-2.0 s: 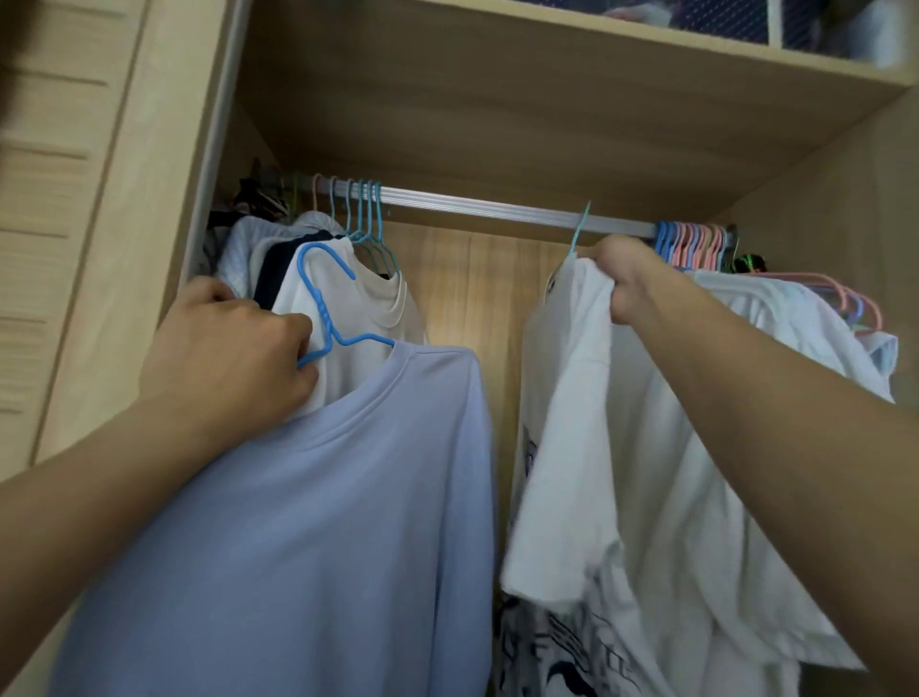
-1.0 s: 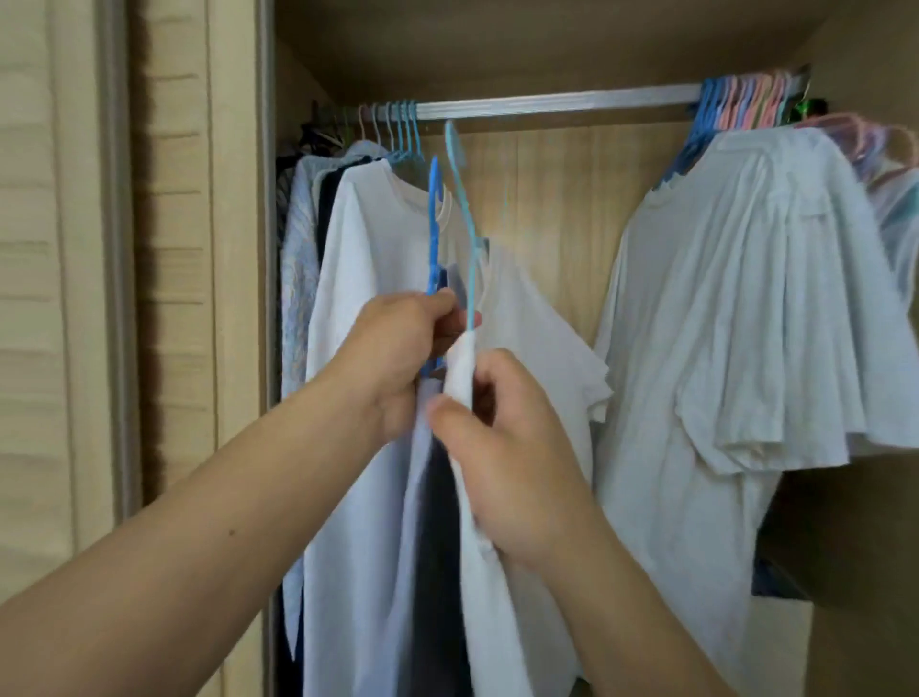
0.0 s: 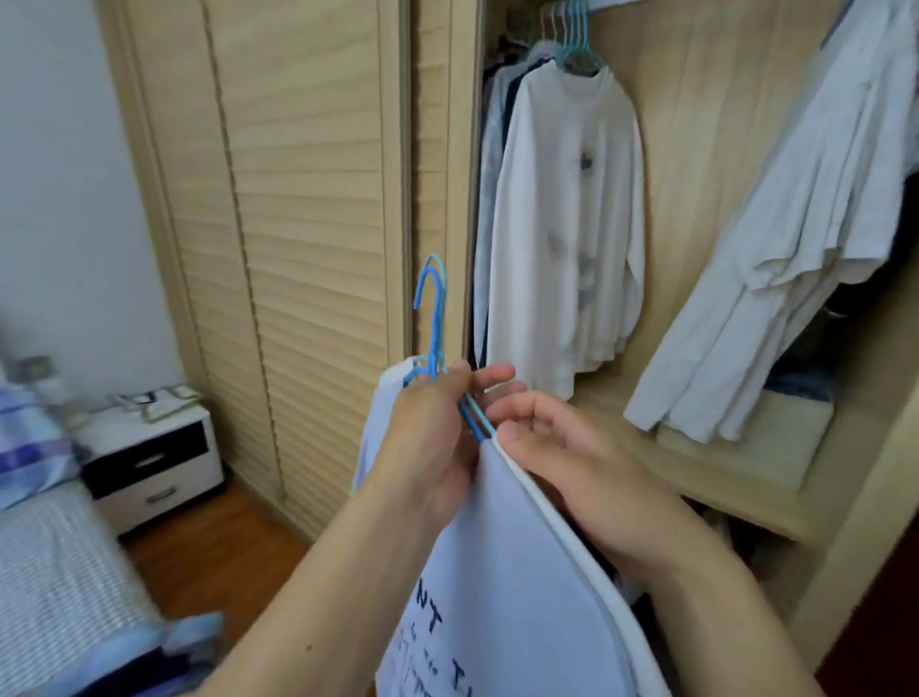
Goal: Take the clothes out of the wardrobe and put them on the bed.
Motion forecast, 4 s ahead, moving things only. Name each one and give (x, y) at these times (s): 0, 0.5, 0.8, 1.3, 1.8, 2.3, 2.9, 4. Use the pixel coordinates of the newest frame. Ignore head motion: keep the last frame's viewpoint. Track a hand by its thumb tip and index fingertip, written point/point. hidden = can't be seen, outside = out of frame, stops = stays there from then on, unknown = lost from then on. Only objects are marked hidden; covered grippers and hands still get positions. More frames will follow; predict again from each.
lavender shirt on blue hanger: (510, 611) outside outside outside outside hidden outside hidden
white printed T-shirt on teal hanger: (603, 589) outside outside outside outside outside outside hidden
left hand: (461, 367)/(502, 379) (259, 634)/(306, 638) (382, 643)/(420, 673) outside/(527, 646) outside unknown
right hand: (495, 430)/(482, 425) outside outside (467, 549)/(457, 543) (168, 615)/(162, 597) outside outside (796, 175)/(782, 189)

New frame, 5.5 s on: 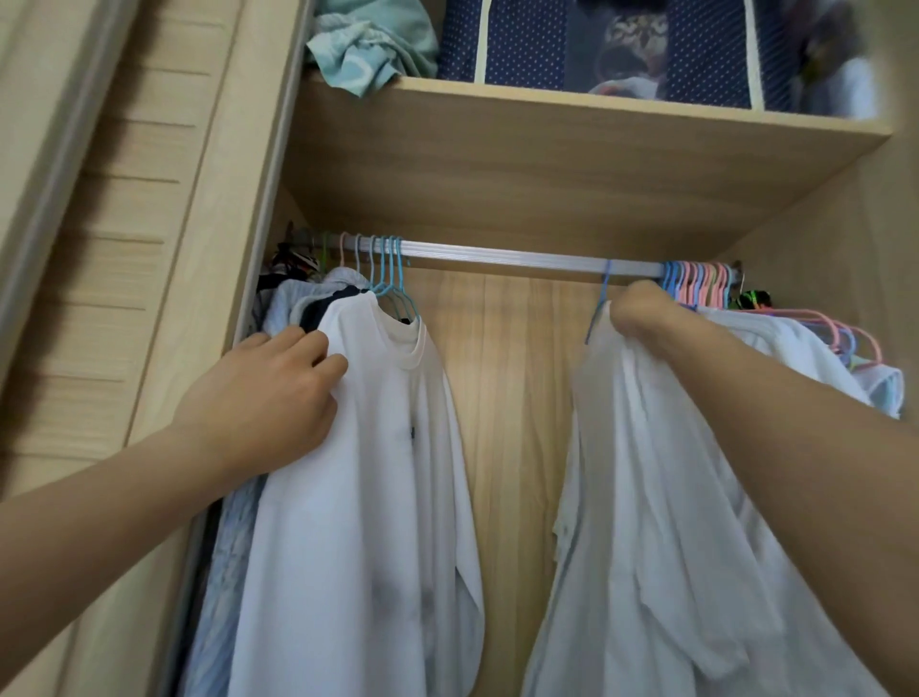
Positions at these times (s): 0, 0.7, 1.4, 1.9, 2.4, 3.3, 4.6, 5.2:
plain white T-shirt on blue hanger: (646, 532) (515, 492) outside (308, 695) (329, 656) (332, 647) outside outside
white T-shirt with black neck tag on blue hanger: hidden (665, 537) (665, 537) (665, 537) (665, 537) (583, 539) outside outside
left hand: (312, 390)/(301, 387) (314, 388)/(290, 402) (362, 393)/(307, 423) (337, 422)/(311, 426) (345, 421)/(325, 429) (345, 420)/(328, 430) (379, 441)/(364, 468) (384, 481)/(393, 517)
right hand: (625, 311)/(625, 314) (529, 280)/(528, 273) (267, 495)/(290, 465) (371, 497)/(371, 502) (725, 374)/(752, 332) (587, 320)/(577, 321) (504, 562)/(506, 519) (347, 590)/(329, 570)

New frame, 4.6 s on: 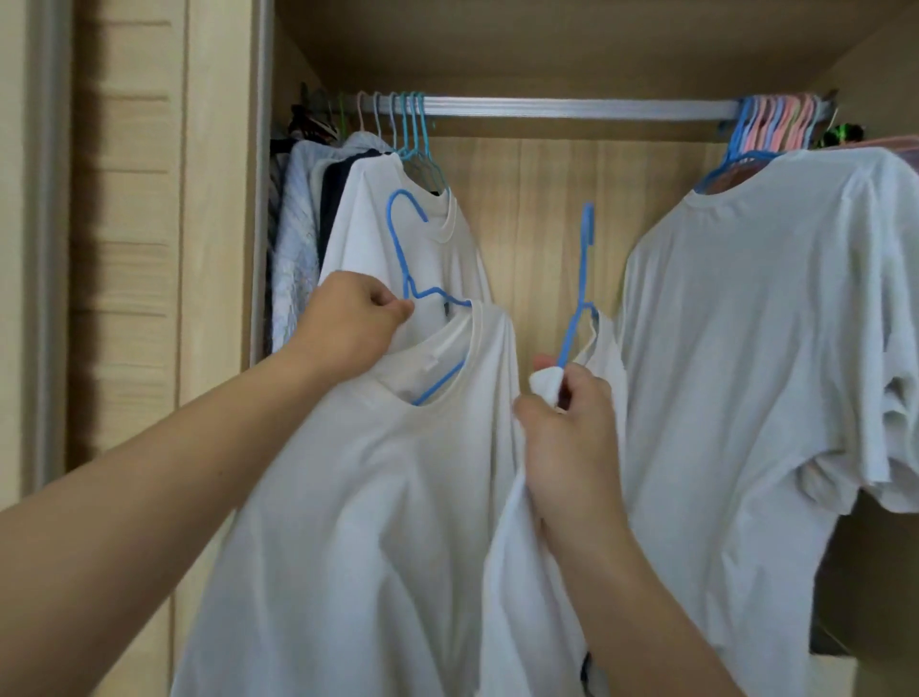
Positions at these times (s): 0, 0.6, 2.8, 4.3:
plain white T-shirt on blue hanger: (359, 546) (342, 611) hidden hidden
white T-shirt with black neck tag on blue hanger: (531, 589) (424, 639) hidden hidden
left hand: (407, 299)/(395, 324) (413, 333)/(423, 365) unknown
right hand: (524, 397)/(527, 359) (383, 413)/(366, 398) unknown

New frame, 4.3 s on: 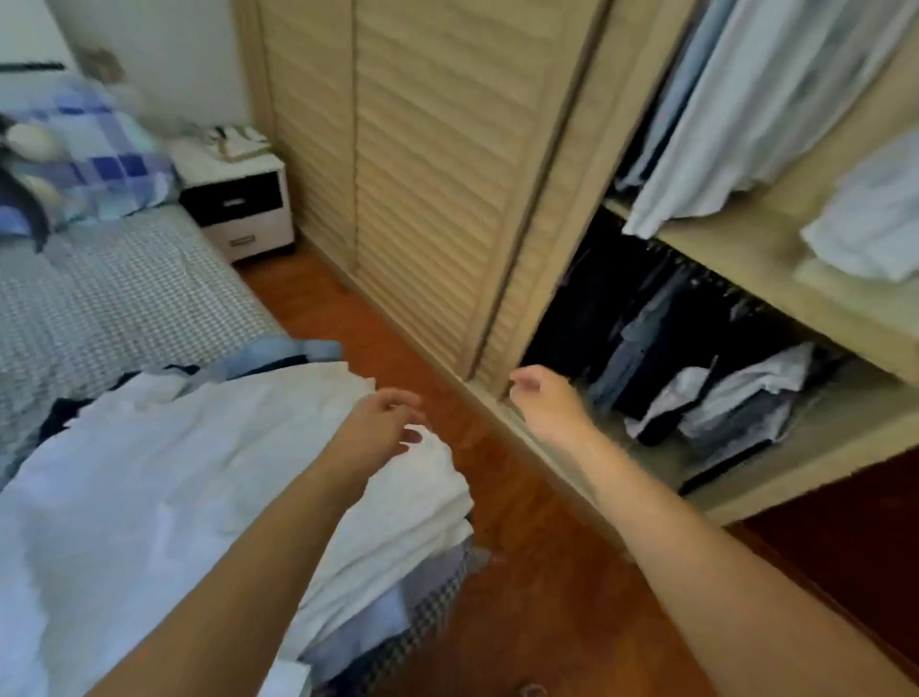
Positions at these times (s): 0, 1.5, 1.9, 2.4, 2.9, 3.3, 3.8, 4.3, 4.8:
white T-shirt with picture print on blue hanger: outside outside outside outside (791, 66) (788, 58) (790, 55) (782, 53) (747, 102)
left hand: (413, 414)/(424, 406) outside outside outside outside outside outside outside outside
right hand: (514, 388)/(508, 378) outside outside outside outside outside outside outside outside

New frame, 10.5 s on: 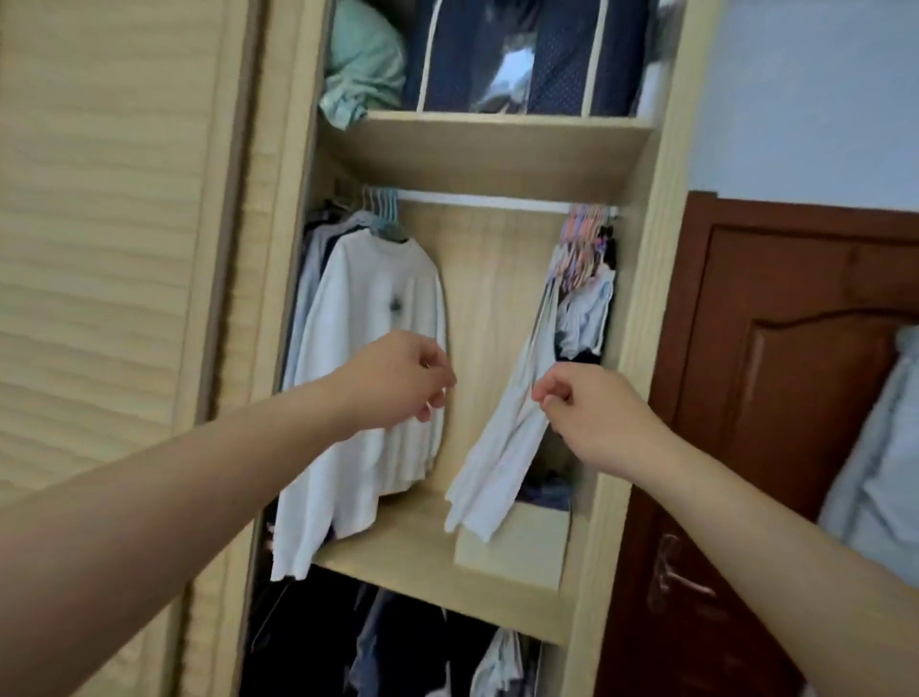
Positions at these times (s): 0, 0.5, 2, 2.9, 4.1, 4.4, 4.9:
white sleeveless top on lavender hanger: (510, 424) (510, 424) (529, 360) (389, 400) (386, 406) (392, 442) (358, 547)
white sleeveless top on pink hanger: hidden hidden (420, 318) (420, 318) (396, 328) (385, 370) (383, 456)
left hand: (437, 375)/(449, 389) (443, 306)/(440, 312) (399, 287)/(397, 296) (384, 323)/(391, 321) (385, 331)/(388, 327) (386, 331)/(393, 328) (357, 402)/(370, 400)
right hand: (548, 395)/(529, 401) (538, 336)/(532, 339) (481, 246)/(479, 241) (543, 255)/(553, 244) (450, 272)/(449, 267) (403, 363)/(403, 355) (379, 438)/(377, 429)

